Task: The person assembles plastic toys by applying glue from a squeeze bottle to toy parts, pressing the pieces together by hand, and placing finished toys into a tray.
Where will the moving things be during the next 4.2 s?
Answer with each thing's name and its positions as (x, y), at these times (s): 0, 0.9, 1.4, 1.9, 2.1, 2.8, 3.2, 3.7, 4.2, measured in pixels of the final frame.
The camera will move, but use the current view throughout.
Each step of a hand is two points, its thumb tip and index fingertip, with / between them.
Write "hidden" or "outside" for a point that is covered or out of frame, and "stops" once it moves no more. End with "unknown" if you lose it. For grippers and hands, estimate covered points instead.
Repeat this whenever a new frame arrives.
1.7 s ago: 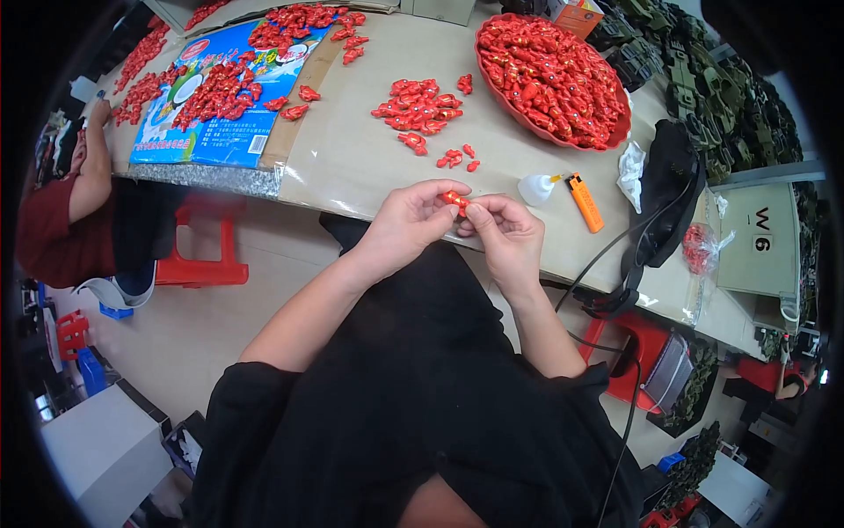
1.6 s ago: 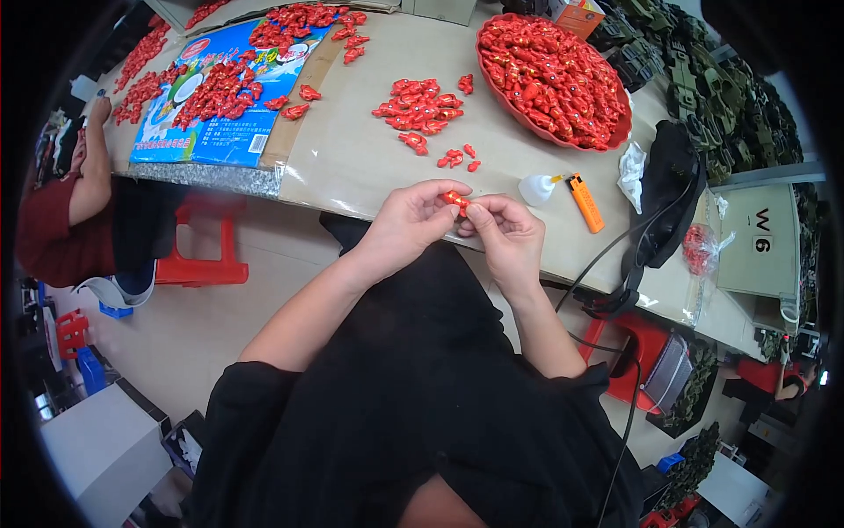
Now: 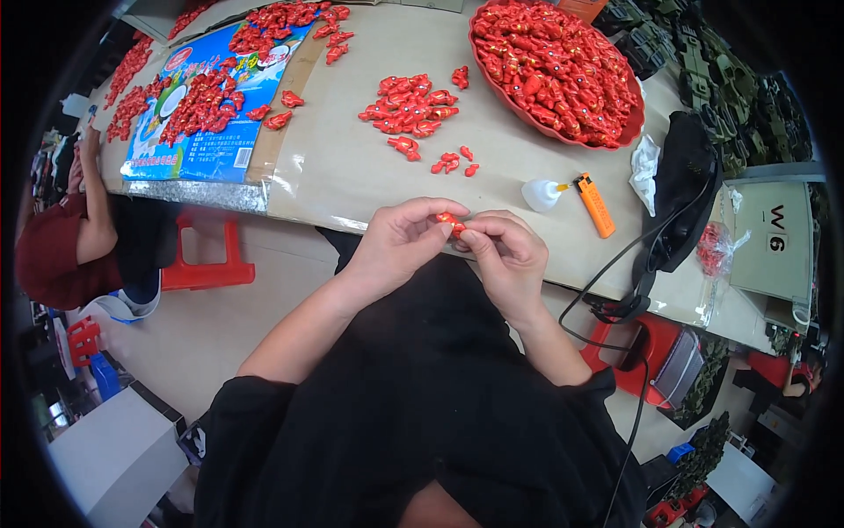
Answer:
red and gold plastic toy: (451, 223) (452, 216) (455, 216) (462, 189) (484, 164) hidden hidden hidden hidden
red and gold plastic toy body: (405, 147) (405, 147) (405, 147) (405, 147) (406, 147) (409, 148) (411, 149) (401, 163) (432, 175)
left hand: (452, 227)/(471, 215) (447, 222)/(457, 197) (438, 206)/(455, 206) (445, 168)/(458, 191) (476, 143)/(480, 162) (565, 75)/(570, 65) (399, 161)/(410, 135) (391, 160)/(412, 154) (439, 187)/(440, 170)
right hand: (470, 232)/(468, 228) (478, 229)/(475, 218) (480, 226)/(475, 218) (483, 234)/(477, 229) (510, 247)/(505, 241) (549, 238)/(551, 228) (534, 208)/(562, 188) (555, 196)/(547, 171) (561, 183)/(552, 161)

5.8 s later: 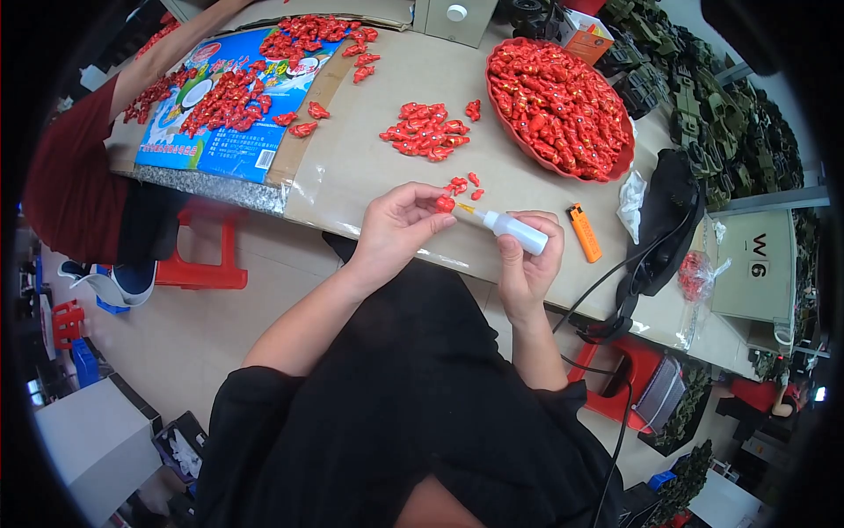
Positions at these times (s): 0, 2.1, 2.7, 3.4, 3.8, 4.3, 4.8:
white glue squeeze bottle with yellow nozzle: (517, 232) (514, 223) (517, 224) (515, 230) (511, 233) (558, 221) (551, 226)
right hand: (505, 236)/(523, 222) (506, 225)/(517, 212) (508, 226)/(520, 214) (501, 234)/(518, 219) (494, 237)/(515, 221) (547, 225)/(570, 212) (520, 238)/(536, 229)

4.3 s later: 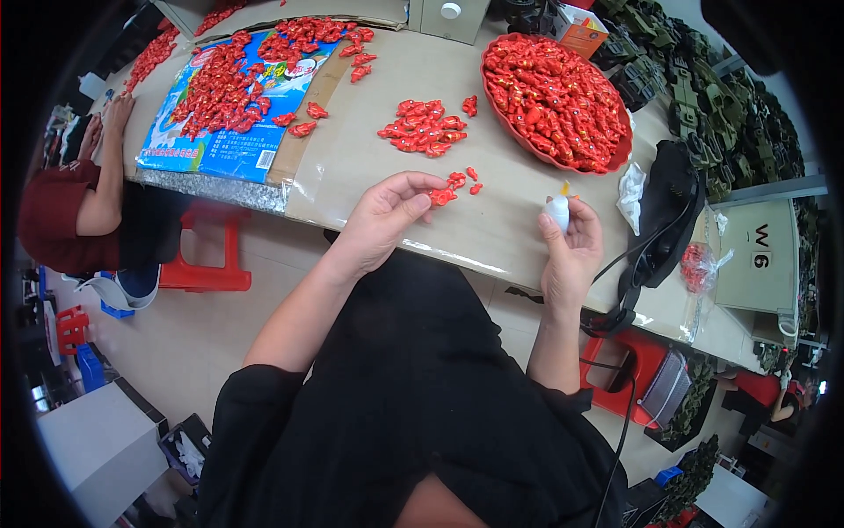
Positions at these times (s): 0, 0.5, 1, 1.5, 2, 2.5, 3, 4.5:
red and gold plastic toy body: (440, 197) (434, 196) (426, 203) (442, 219) (456, 229) (458, 230) (455, 226) (454, 223)
small red plastic toy part: (475, 189) (475, 189) (473, 197) (487, 223) (472, 232) (469, 233) stops
left hand: (430, 196)/(448, 189) (417, 187)/(434, 184) (408, 183)/(435, 189) (427, 197)/(451, 206) (445, 207)/(464, 216) (445, 209)/(464, 217) (450, 226)/(461, 216) (450, 229)/(463, 210)
right hand: (546, 218)/(569, 204) (519, 231)/(535, 222) (478, 207)/(480, 200) (498, 229)/(490, 222) (480, 240)/(481, 233) (475, 240)/(475, 236) (476, 237)/(477, 232) (472, 232)/(472, 230)

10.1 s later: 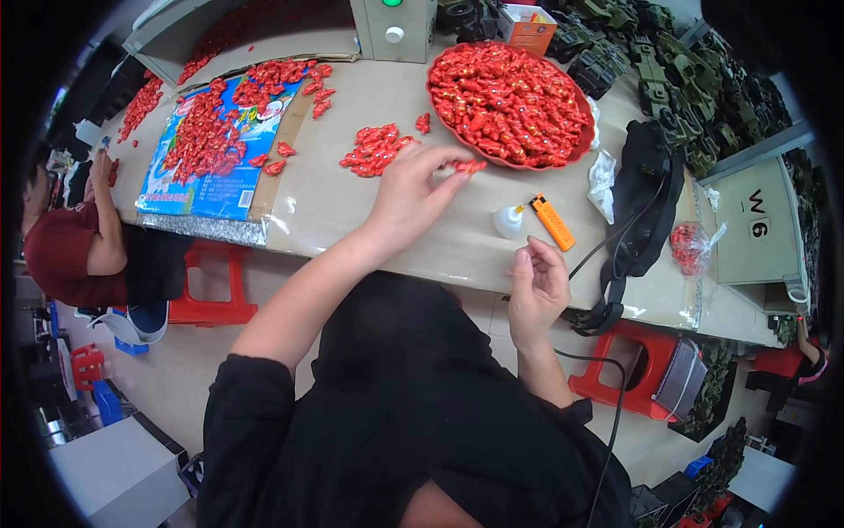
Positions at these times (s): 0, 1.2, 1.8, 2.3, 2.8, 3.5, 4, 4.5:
white glue squeeze bottle with yellow nozzle: (509, 220) (513, 217) (500, 210) (494, 202) (471, 221) stops
red and gold plastic toy body: hidden (365, 168) (404, 207) (411, 209) (409, 213) (410, 216) (410, 215) hidden
left hand: (465, 178)/(466, 160) (370, 177)/(367, 163) (410, 222)/(404, 198) (421, 223)/(410, 203) stops
right hand: (522, 258)/(529, 241) (508, 228)/(533, 209) (514, 214)/(513, 194) (509, 206)/(505, 190) (473, 228)/(483, 212) stops

